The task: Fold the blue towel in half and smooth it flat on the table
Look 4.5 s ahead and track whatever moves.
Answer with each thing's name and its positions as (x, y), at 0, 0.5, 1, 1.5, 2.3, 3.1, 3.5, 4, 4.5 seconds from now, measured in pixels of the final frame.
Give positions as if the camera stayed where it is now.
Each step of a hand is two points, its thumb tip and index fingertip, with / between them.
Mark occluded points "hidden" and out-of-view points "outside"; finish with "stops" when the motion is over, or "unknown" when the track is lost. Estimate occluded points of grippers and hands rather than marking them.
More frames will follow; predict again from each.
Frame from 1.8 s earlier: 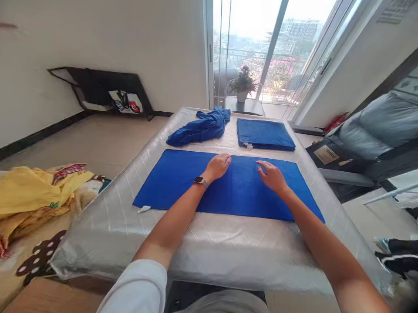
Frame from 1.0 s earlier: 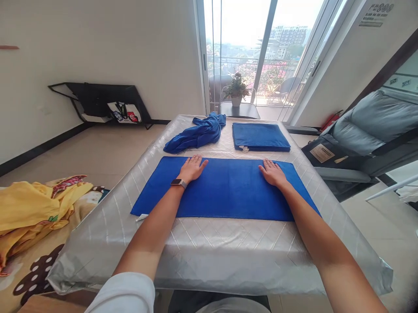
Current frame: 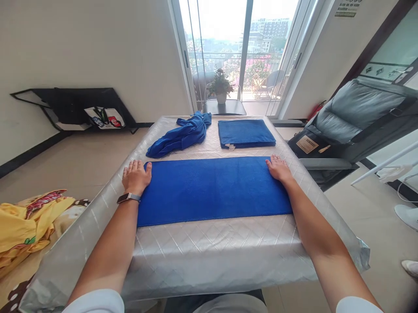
left hand: (149, 162)/(141, 159) (221, 164)/(218, 159) (195, 163)/(191, 158) (161, 163)/(153, 160) (219, 177)/(216, 167) (147, 198)/(139, 187) (223, 199)/(221, 184) (146, 201)/(137, 190) (149, 200)/(137, 188)
right hand: (268, 160)/(272, 156) (217, 168)/(218, 159) (241, 164)/(245, 157) (267, 161)/(272, 156) (212, 181)/(213, 169) (283, 183)/(289, 173) (215, 199)/(217, 184) (282, 195)/(286, 183) (282, 194)/(286, 183)

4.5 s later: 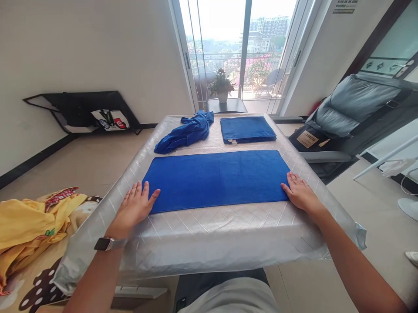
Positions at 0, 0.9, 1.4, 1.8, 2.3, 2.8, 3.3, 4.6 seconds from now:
left hand: (159, 191)/(147, 182) (221, 179)/(217, 167) (156, 182)/(146, 175) (164, 177)/(152, 168) (220, 161)/(216, 154) (165, 161)/(159, 157) (154, 161)/(156, 155) (156, 162)/(163, 157)
right hand: (282, 183)/(286, 173) (223, 177)/(226, 166) (278, 172)/(283, 164) (274, 170)/(276, 161) (219, 161)/(221, 153) (272, 154)/(276, 149) (273, 154)/(274, 149) (279, 151)/(278, 149)

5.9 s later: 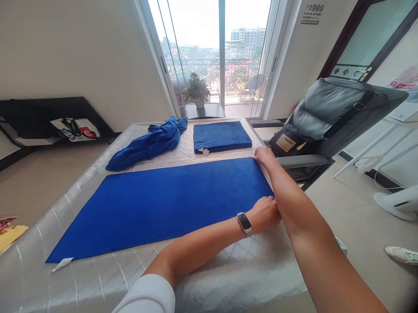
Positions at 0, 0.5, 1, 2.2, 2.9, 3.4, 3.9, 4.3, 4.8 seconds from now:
blue towel with white tag: (186, 197) (187, 197) (176, 197) (162, 204) (159, 199) (153, 186) (171, 174) (171, 167) (170, 164)
right hand: (255, 157)/(256, 155) (256, 156)/(258, 154) (250, 158)/(254, 158) (114, 172)/(107, 172) (113, 161)/(110, 162) (136, 133)/(135, 130) (228, 88)/(220, 98) (231, 91)/(227, 105) (226, 92)/(224, 90)

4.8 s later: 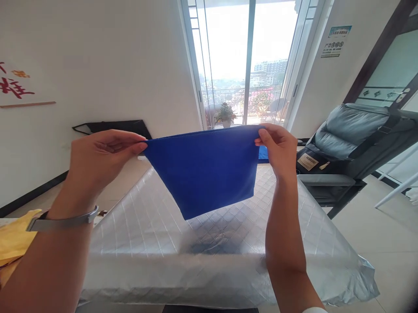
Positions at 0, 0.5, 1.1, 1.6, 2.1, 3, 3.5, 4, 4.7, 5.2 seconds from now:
blue towel with white tag: (209, 170) (241, 171) (244, 170) (211, 204) (213, 204) (198, 224) (196, 217) (202, 241) (210, 189) (212, 192)
left hand: (149, 144)/(141, 136) (191, 179)/(198, 173) (189, 200)/(197, 193) (174, 225)/(177, 225) (172, 226)/(174, 224) (123, 212)/(121, 204) unknown
right hand: (260, 127)/(258, 124) (294, 120)/(295, 118) (221, 124)/(220, 119) (247, 223)/(241, 224) (245, 225)/(245, 224) (273, 222)/(269, 213) (304, 203)/(295, 195) (281, 186)/(279, 174) (250, 201)/(246, 199) (251, 214)/(246, 215)

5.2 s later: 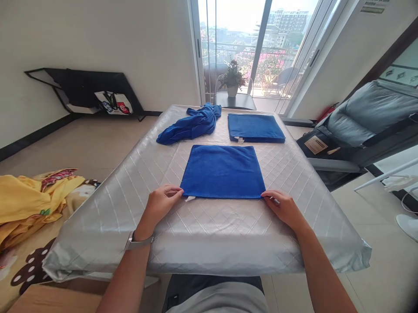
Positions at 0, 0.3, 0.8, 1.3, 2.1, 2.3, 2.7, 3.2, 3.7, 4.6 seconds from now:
left hand: (185, 190)/(183, 191) (183, 191)/(183, 190) (184, 193)/(184, 194) (186, 194)/(184, 195) (225, 184)/(222, 183) (260, 183)/(259, 176) (229, 184)/(223, 170) (202, 185)/(190, 172) (198, 184)/(188, 173) (238, 164)/(231, 155)
right hand: (266, 198)/(260, 198) (267, 198)/(261, 198) (267, 199)/(261, 200) (246, 179)/(249, 169) (246, 180)/(252, 169) (249, 182)/(253, 170) (246, 179)/(253, 169) (244, 174)/(252, 165) (243, 165)/(250, 157) (245, 165)/(250, 157)

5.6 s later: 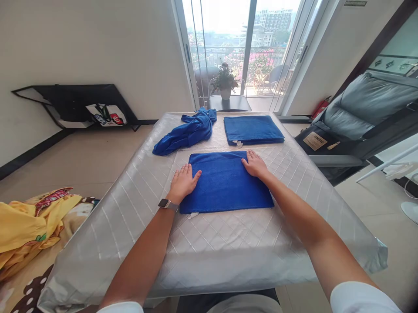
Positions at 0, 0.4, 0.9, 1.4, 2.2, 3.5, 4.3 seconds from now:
left hand: (199, 172)/(191, 165) (201, 171)/(192, 163) (256, 161)/(253, 155) (204, 158)/(195, 153) (200, 160)/(193, 153) (235, 168)/(231, 159) (205, 165)/(195, 159)
right hand: (243, 158)/(247, 151) (244, 158)/(249, 151) (247, 162)/(248, 152) (244, 158)/(249, 151) (245, 161)/(249, 152) (248, 171)/(250, 162) (244, 159)/(248, 152)

